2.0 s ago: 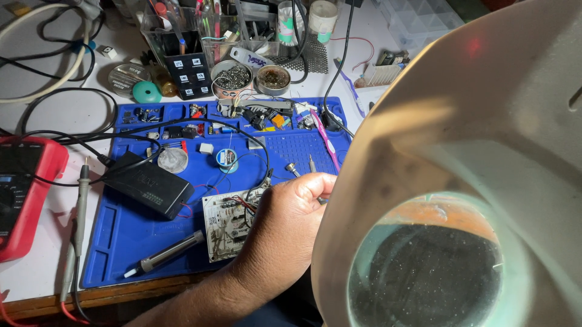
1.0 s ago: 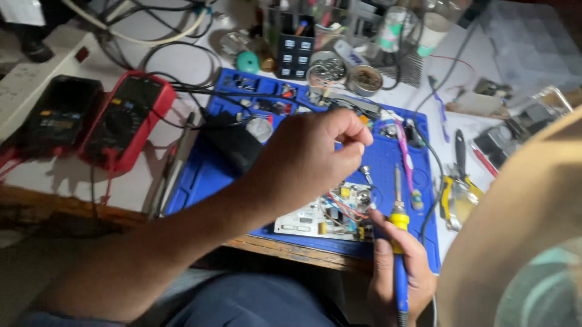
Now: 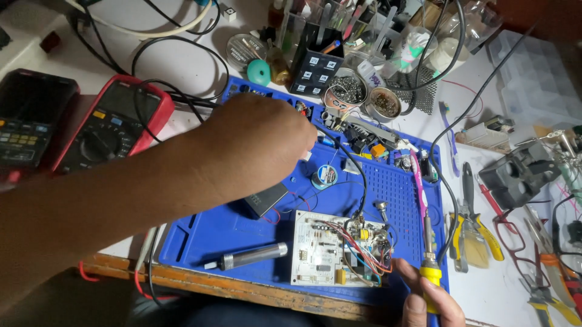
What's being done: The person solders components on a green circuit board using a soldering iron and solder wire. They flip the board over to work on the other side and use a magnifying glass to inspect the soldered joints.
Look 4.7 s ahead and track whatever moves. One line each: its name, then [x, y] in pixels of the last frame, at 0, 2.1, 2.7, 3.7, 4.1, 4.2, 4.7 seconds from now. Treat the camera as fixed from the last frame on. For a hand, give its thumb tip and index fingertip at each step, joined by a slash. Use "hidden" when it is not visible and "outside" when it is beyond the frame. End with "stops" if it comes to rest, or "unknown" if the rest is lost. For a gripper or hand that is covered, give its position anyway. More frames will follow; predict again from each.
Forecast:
blue and yellow soldering iron: [431, 277] [427, 79] [394, 93] [463, 291] [453, 291] [452, 292] [456, 295]
green and white circuit board with wires: [341, 251] [341, 251] [341, 251] [341, 251] [341, 251] [341, 251] [357, 279]
silver and blue desoldering pump: [253, 256] [253, 256] [258, 267] [254, 275] [209, 260] [222, 273] [198, 274]
left hand: [271, 146]/[276, 160] [192, 293]/[210, 270] [239, 272]/[241, 261] [228, 269]/[235, 262] [181, 255]/[186, 243] [220, 273]/[223, 259] [365, 256]/[352, 259]
right hand: [416, 300]/[421, 286] [427, 72]/[427, 80] [394, 94]/[389, 98] [462, 312]/[468, 293] [445, 309]/[453, 293] [444, 309]/[452, 295] [431, 319]/[447, 297]

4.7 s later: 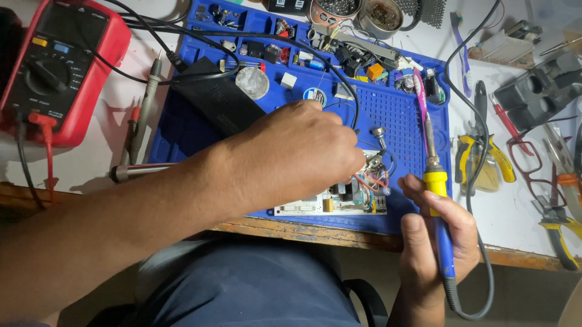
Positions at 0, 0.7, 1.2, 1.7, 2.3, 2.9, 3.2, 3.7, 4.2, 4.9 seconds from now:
blue and yellow soldering iron: [437, 193] [428, 178] [428, 175] [429, 136] [443, 167] [441, 169] [442, 169] [443, 169] [440, 167] [444, 160]
green and white circuit board with wires: [333, 186] [329, 182] [328, 180] [331, 182] [332, 181] [338, 183] [339, 182] [341, 184] [340, 183] [341, 174]
left hand: [344, 167]/[330, 171] [324, 160]/[322, 161] [325, 138]/[319, 135] [344, 139]/[315, 139] [342, 156]/[312, 143] [327, 157]/[306, 150] [315, 160]/[301, 153] [311, 164]/[305, 153] [320, 151]/[304, 157] [283, 129]/[295, 145]
right hand: [410, 218]/[428, 197] [380, 203]/[417, 180] [382, 199]/[417, 178] [399, 148]/[412, 140] [401, 182]/[432, 167] [399, 187]/[431, 171] [400, 186]/[434, 171] [402, 186]/[435, 171] [401, 184]/[431, 169] [411, 175]/[437, 160]

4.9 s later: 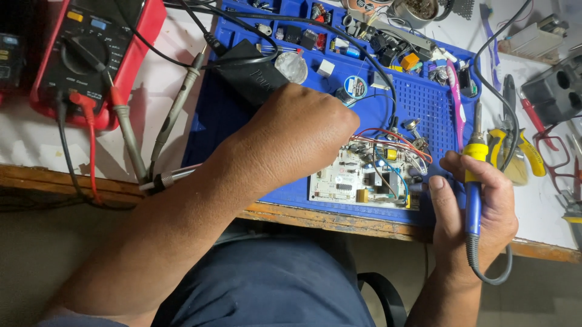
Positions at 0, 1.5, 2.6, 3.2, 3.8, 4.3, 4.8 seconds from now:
blue and yellow soldering iron: [475, 162] [478, 165] outside outside outside outside hidden
green and white circuit board with wires: [364, 173] [371, 165] [374, 185] [392, 152] [398, 150] [394, 145] [377, 146]
left hand: [308, 126]/[321, 143] [318, 118]/[329, 129] [326, 152]/[342, 160] [356, 154]/[336, 156] [356, 147]/[331, 154] [349, 144]/[333, 151] [326, 120]/[336, 128]
right hand: [438, 176]/[466, 162] [427, 191]/[467, 165] outside outside outside outside outside

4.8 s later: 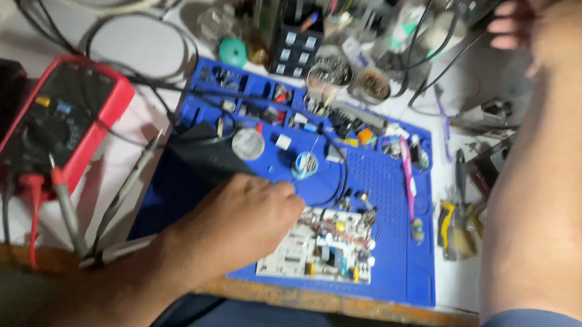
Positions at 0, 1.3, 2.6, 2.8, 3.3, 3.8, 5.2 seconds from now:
green and white circuit board with wires: [316, 245] [328, 238] [342, 243] [346, 242] [368, 244] [353, 232] [354, 210]
left hand: [268, 213]/[276, 224] [269, 223]/[280, 223] [306, 211]/[298, 210] [305, 211]/[299, 211] [312, 218]/[313, 214] [291, 222]/[315, 218] [298, 214]/[297, 169]
right hand: outside/[500, 13] [375, 275]/[388, 248] [389, 268]/[404, 243] [395, 264]/[410, 242] [445, 249]/[445, 247] [426, 206]/[422, 220] [400, 210]/[405, 204]

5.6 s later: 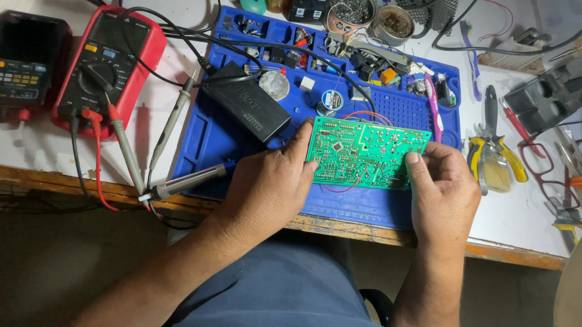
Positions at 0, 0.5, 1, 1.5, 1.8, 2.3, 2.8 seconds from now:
green and white circuit board with wires: [367, 153] [371, 158] [365, 166] stops
gray multimeter probe with red tip: [126, 150] [126, 150] [121, 162] [151, 150] [194, 162] [261, 178] [235, 196]
gray multimeter probe with black tip: [171, 121] [171, 121] [171, 121] [184, 132] [173, 129] [210, 134] [186, 147]
left hand: [314, 166]/[309, 120] [308, 192]/[306, 147] [115, 190]/[112, 188] [168, 180]/[155, 149] [181, 196]/[173, 166] [131, 135]/[130, 155] [143, 110]/[142, 110]
right hand: [414, 154]/[422, 148] [428, 159]/[440, 147] [387, 173]/[386, 167] [228, 178]/[201, 142] [210, 165]/[193, 152] [237, 174]/[231, 155] [223, 203]/[207, 183]

